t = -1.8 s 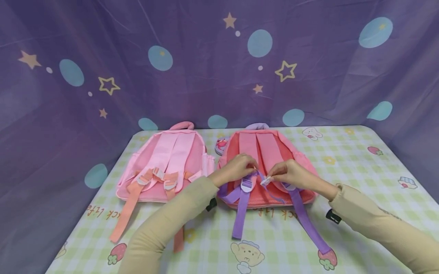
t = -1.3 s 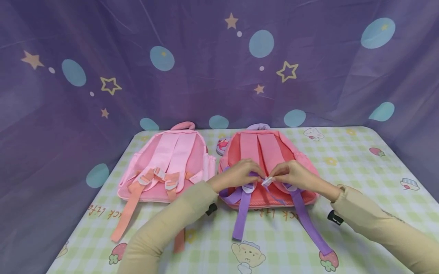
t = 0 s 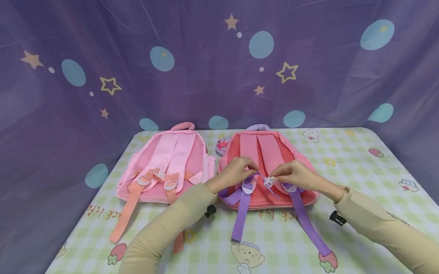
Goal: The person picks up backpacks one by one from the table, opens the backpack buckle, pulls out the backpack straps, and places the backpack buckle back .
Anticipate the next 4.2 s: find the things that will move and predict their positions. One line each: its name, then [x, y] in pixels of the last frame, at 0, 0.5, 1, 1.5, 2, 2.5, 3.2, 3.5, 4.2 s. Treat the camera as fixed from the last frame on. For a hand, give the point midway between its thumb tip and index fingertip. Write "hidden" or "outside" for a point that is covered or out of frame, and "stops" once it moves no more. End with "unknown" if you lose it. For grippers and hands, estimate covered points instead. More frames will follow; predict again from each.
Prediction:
left hand: [253, 170] [252, 170] [251, 169] [253, 171] [254, 174] [246, 174] [233, 191] [232, 194] [236, 195]
right hand: [268, 179] [271, 183] [272, 186] [275, 189] [276, 191] [279, 179] [283, 185] [284, 189] [286, 191]

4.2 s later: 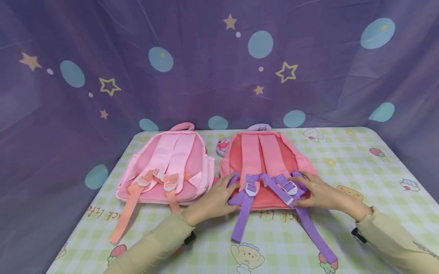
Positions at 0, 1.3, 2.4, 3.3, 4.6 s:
coral backpack with purple straps: [265, 167] [295, 166] [319, 166] [336, 165] [342, 165]
left hand: [236, 196] [267, 195] [291, 196] [311, 197] [312, 190]
right hand: [286, 192] [320, 192] [344, 192] [363, 189] [374, 184]

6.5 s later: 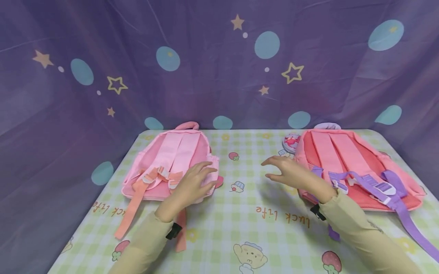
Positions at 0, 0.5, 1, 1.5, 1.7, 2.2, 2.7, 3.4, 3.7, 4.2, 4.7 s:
light pink backpack with peach straps: [174, 165] [174, 165] [174, 165] [174, 165] [174, 165] [174, 165] [174, 164] [174, 165] [174, 165] [181, 165] [191, 165]
left hand: [211, 177] [190, 174] [174, 175] [155, 179] [148, 181] [140, 181] [136, 185] [136, 187] [136, 187] [142, 188] [152, 189]
right hand: [259, 170] [241, 173] [225, 178] [210, 182] [206, 183] [198, 183] [192, 183] [194, 184] [195, 185] [202, 185] [212, 186]

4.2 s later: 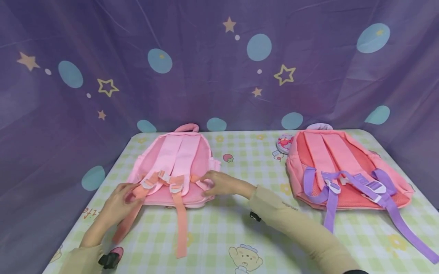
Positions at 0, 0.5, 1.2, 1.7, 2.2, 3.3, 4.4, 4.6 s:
light pink backpack with peach straps: [175, 168] [185, 168] [203, 168] [215, 167] [225, 167] [236, 168] stops
left hand: [135, 193] [146, 193] [165, 193] [179, 193] [191, 194] [203, 198] [218, 173] [221, 173]
right hand: [196, 188] [207, 188] [228, 189] [243, 190] [255, 189] [269, 190] [244, 177] [241, 176]

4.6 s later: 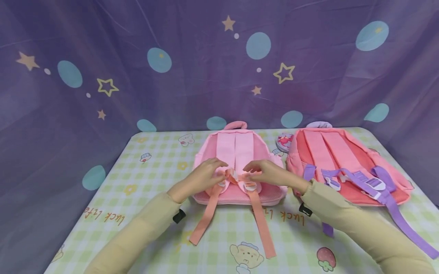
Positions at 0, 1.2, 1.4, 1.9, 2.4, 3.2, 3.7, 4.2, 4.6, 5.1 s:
left hand: [222, 171] [228, 172] [228, 173] [225, 173] [224, 172] [225, 173] [223, 172] [220, 170] [216, 169] [214, 166]
right hand: [241, 175] [231, 177] [230, 178] [229, 177] [230, 174] [231, 175] [234, 174] [236, 175] stops

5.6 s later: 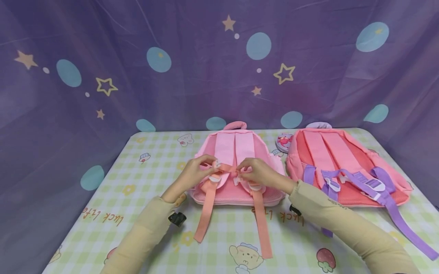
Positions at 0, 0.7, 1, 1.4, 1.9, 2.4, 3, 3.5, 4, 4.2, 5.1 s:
left hand: [213, 165] [216, 167] [218, 168] [220, 169] stops

